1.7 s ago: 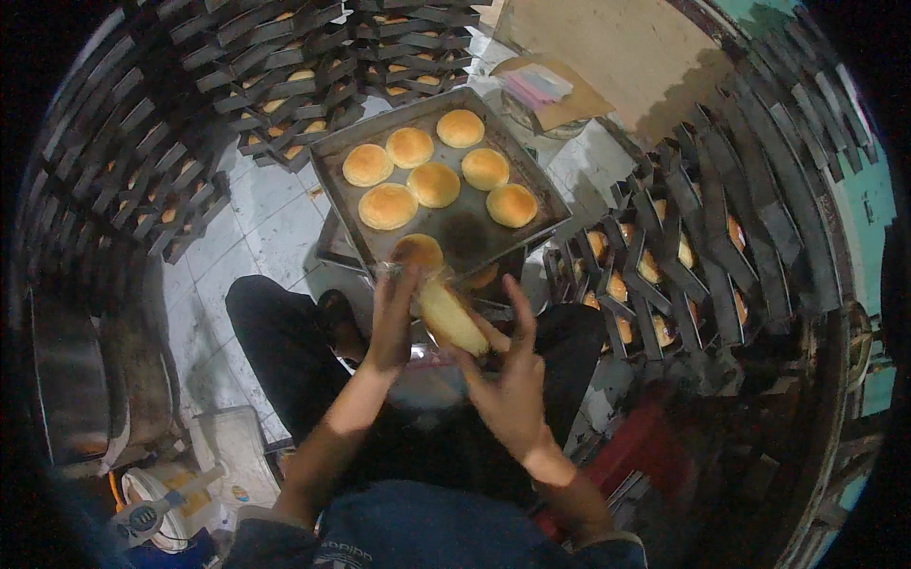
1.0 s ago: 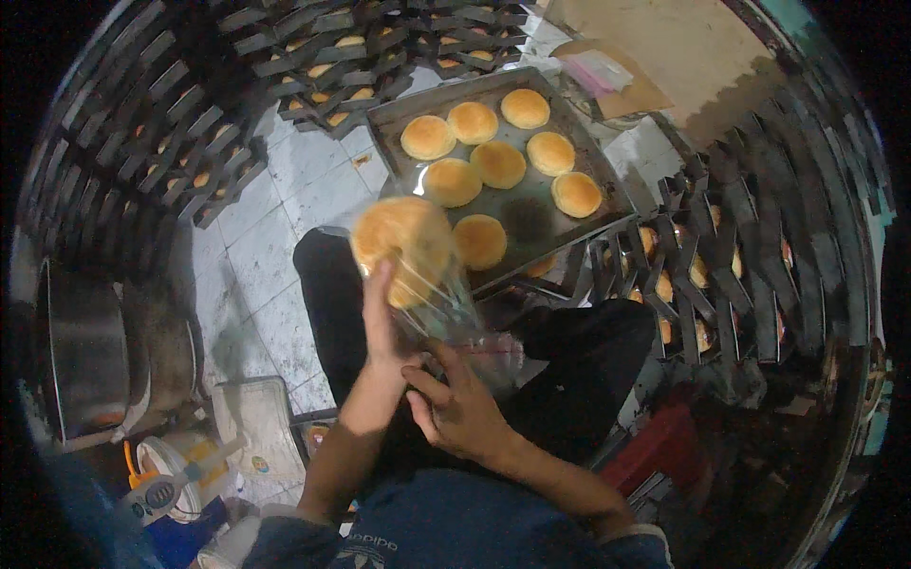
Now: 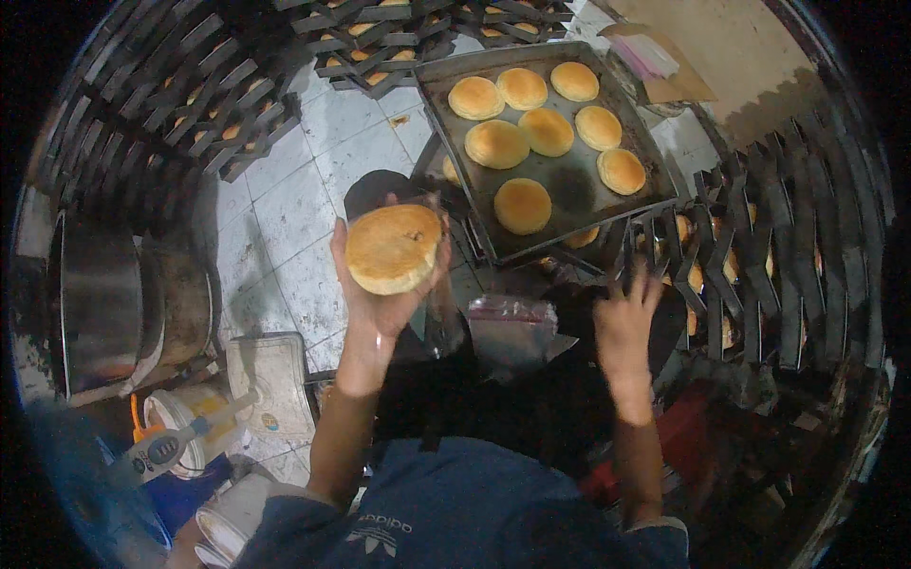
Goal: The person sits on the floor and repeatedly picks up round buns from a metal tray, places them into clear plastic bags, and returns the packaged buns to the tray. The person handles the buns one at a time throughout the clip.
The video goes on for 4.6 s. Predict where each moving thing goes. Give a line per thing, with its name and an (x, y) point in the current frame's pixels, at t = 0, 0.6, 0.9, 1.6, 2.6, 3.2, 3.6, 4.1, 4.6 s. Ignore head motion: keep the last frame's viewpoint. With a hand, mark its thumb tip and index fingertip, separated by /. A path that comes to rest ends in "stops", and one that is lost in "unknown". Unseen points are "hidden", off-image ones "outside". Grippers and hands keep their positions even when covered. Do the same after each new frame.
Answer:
round golden bun: (393, 248) (374, 298) (374, 299) (403, 299) (579, 187) stops
clear plastic bag: (404, 262) (364, 293) (370, 293) (405, 301) (579, 187) (586, 184) stops
clear plastic bag: hidden hidden hidden hidden hidden hidden (506, 318) (525, 318) (518, 290)
left hand: (336, 224)/(396, 200) (323, 284)/(336, 269) (337, 284)/(338, 280) (355, 318)/(359, 342) (534, 227)/(539, 202) (483, 313)/(488, 292) (487, 299)/(484, 290) (487, 280)/(490, 286) (402, 246)/(465, 224)
right hand: (600, 296)/(601, 283) (401, 289)/(400, 280) (405, 302)/(405, 288) (458, 283)/(455, 293) (595, 180)/(611, 167) (486, 352)/(492, 316) (487, 352)/(487, 324) (561, 373)/(539, 327) (523, 358)/(519, 305)

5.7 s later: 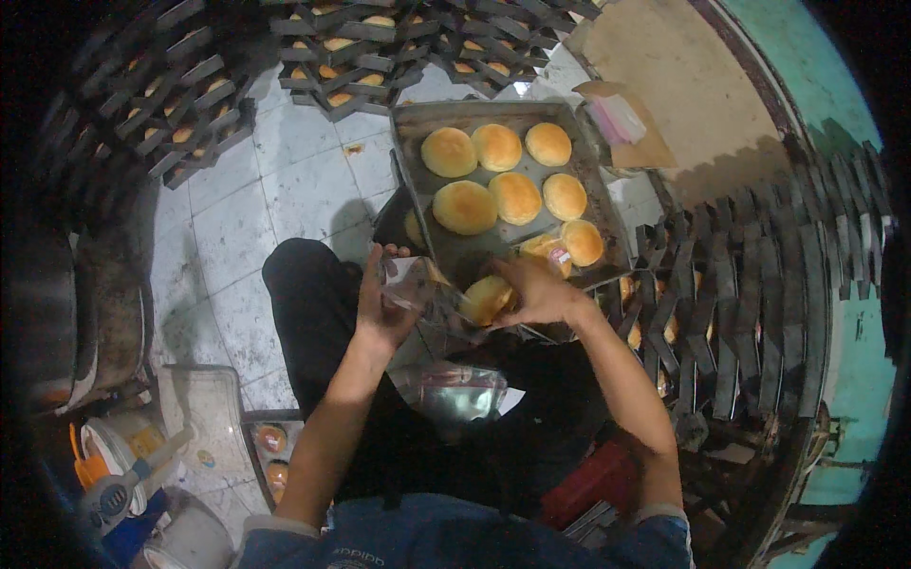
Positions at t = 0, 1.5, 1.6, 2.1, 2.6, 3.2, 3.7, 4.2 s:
round golden bun: (487, 299) (447, 296) (432, 287) (410, 294) (362, 327) (329, 391) (316, 322) (351, 394)
clear plastic bag: (424, 296) (462, 323) (448, 326) (414, 319) (368, 336) (323, 381) (314, 328) (356, 394)
left hand: (376, 248)/(387, 252) (424, 323)/(462, 287) (399, 303)/(440, 272) (362, 314)/(409, 274) (300, 308)/(379, 291) (272, 371)/(265, 347) (238, 333)/(249, 339) (309, 400)/(317, 422)
right hand: (500, 319)/(490, 269) (475, 429)/(481, 406) (449, 459)/(457, 423) (422, 433)/(426, 415) (473, 398)/(468, 375) (351, 374)/(352, 360) (352, 351)/(362, 333) (417, 377)/(417, 374)

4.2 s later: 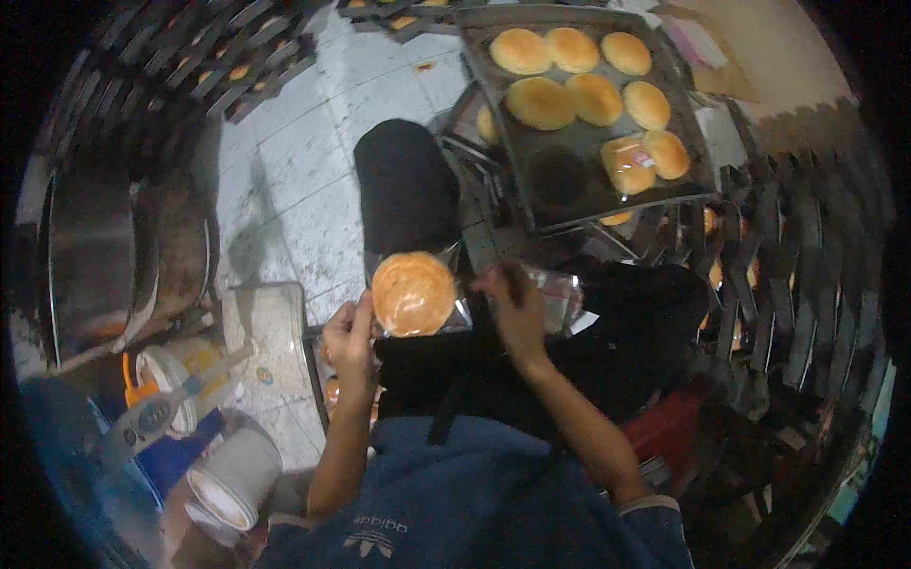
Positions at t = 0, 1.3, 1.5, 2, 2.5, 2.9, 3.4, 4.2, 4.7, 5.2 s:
round golden bun: (413, 293) (558, 184) stops
round golden bun: (594, 100) (594, 100) (594, 100) (594, 100) (594, 100) (594, 100) (584, 113) (653, 169) (640, 264) (612, 218)
clear plastic bag: (419, 293) (560, 183) stops
clear plastic bag: hidden hidden (531, 289) (555, 302) (550, 272) (533, 198) (508, 174) (537, 181) (585, 214) (623, 238)
left hand: (366, 297)/(373, 322) (512, 282)/(519, 259) (514, 274)/(515, 261) (532, 252)/(532, 264) (482, 188)/(511, 186) (463, 154)/(478, 156) (480, 131)/(503, 142) (511, 132)/(529, 139) (567, 164)/(585, 165) (621, 221)/(629, 216)
right hand: (486, 276)/(486, 275) (505, 327)/(513, 295) (501, 328)/(506, 294) (596, 355)/(573, 315) (566, 329)/(559, 277) (615, 227)/(590, 201) (578, 82)/(593, 86) (692, 183)/(673, 149) (648, 307)/(665, 251) (601, 295)/(621, 239)

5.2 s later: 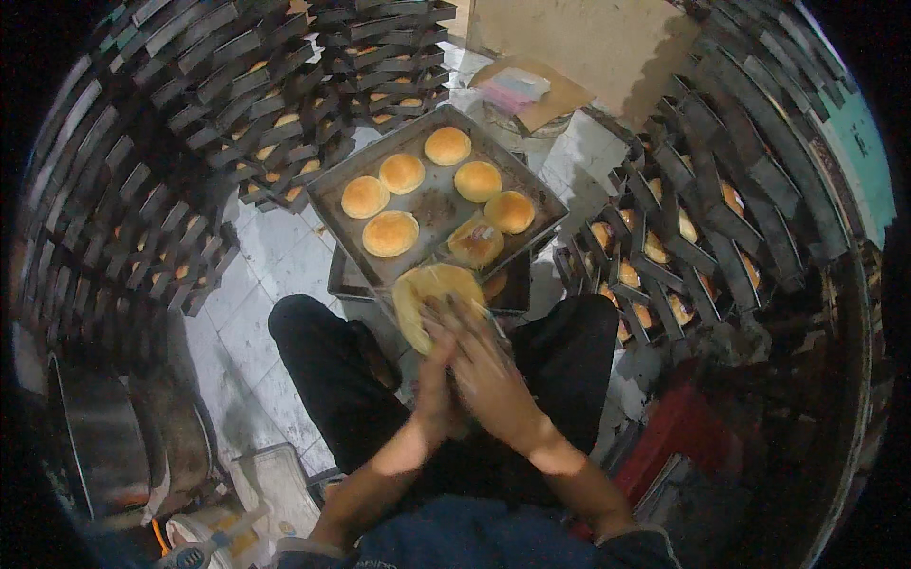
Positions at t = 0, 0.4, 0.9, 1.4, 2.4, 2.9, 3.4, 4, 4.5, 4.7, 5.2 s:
round golden bun: (436, 304) (381, 289) (374, 279) (353, 316) (307, 375) (355, 396) (334, 402) (445, 206) stops
clear plastic bag: (444, 316) (395, 312) (384, 304) (364, 331) (304, 369) (360, 397) (328, 405) (442, 207) stops
left hand: (421, 308)/(456, 293) (348, 289)/(379, 267) (342, 300)/(369, 269) (299, 302)/(349, 266) (261, 344)/(266, 340) (317, 410)/(327, 432) (305, 406)/(305, 400) (442, 225)/(432, 214) (444, 348)/(451, 338) (459, 382)/(468, 368) (434, 373)/(442, 355)
right hand: (453, 364)/(435, 318) (422, 418)/(407, 389) (403, 399)/(398, 372) (518, 325)/(513, 302) (304, 332)/(309, 328) (416, 369)/(417, 364) (351, 415)/(327, 377) (448, 198)/(465, 181) (546, 242)/(539, 230) (637, 282)/(645, 267) (451, 400)/(433, 379)

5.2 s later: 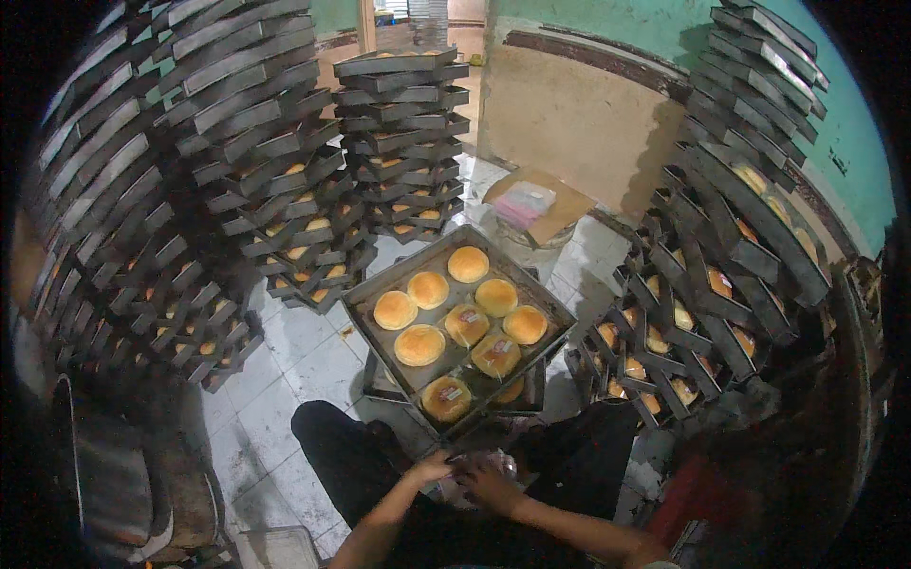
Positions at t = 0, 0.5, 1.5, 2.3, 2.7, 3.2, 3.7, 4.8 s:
round golden bun: (419, 344) (419, 344) (419, 344) (419, 344) (419, 344) (413, 351) (421, 349) (452, 415)
clear plastic bag: (481, 471) (476, 467) (475, 480) (453, 458) (421, 435) (376, 398) (389, 401) (446, 416)
left hand: (455, 469)/(462, 453) (466, 460)/(464, 449) (447, 457)/(451, 463) (409, 432)/(444, 434) (395, 407)/(395, 405) (346, 391)/(356, 375) (358, 383)/(366, 378) (397, 395)/(423, 376)
right hand: (472, 493)/(455, 474) (465, 500)/(452, 485) (506, 471)/(483, 465) (480, 502)/(461, 477) (416, 455)/(400, 425) (412, 362)/(395, 349) (440, 351)/(424, 350) (476, 451)/(478, 420)

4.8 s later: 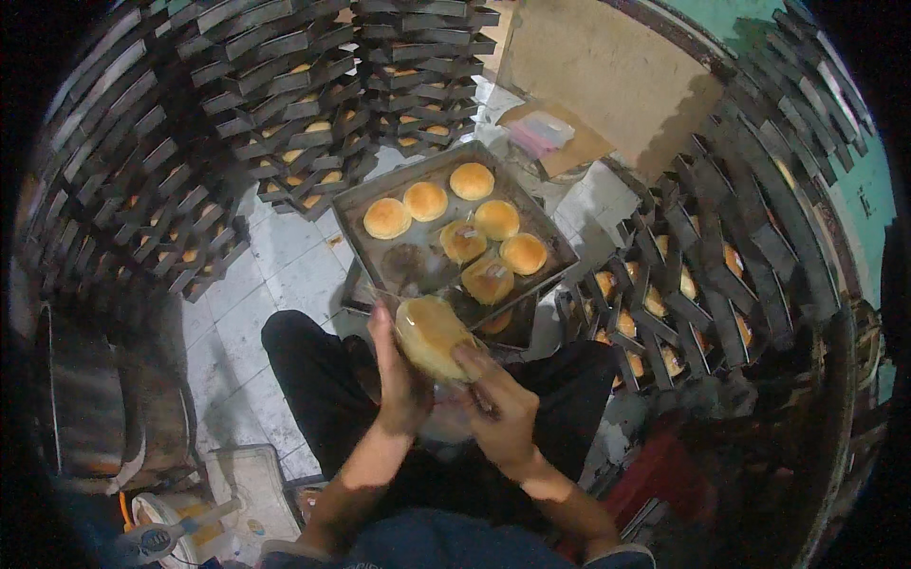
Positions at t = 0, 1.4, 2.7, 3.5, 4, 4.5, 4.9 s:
round golden bun: (434, 339) (365, 328) (321, 385) (364, 424) (341, 423) (365, 325) (403, 268)
clear plastic bag: (427, 339) (368, 336) (316, 378) (361, 424) (341, 424) (359, 325) (403, 268)
left hand: (377, 309)/(408, 291) (302, 310)/(358, 264) (301, 374)/(297, 369) (328, 443)/(330, 467) (312, 436)/(325, 445) (316, 395)/(315, 397) (380, 316)/(383, 324)
right hand: (455, 383)/(463, 349) (427, 496)/(418, 473) (340, 385)/(341, 376) (400, 418)/(408, 429) (376, 435)/(346, 418) (373, 334)/(378, 300) (408, 266)/(415, 242)

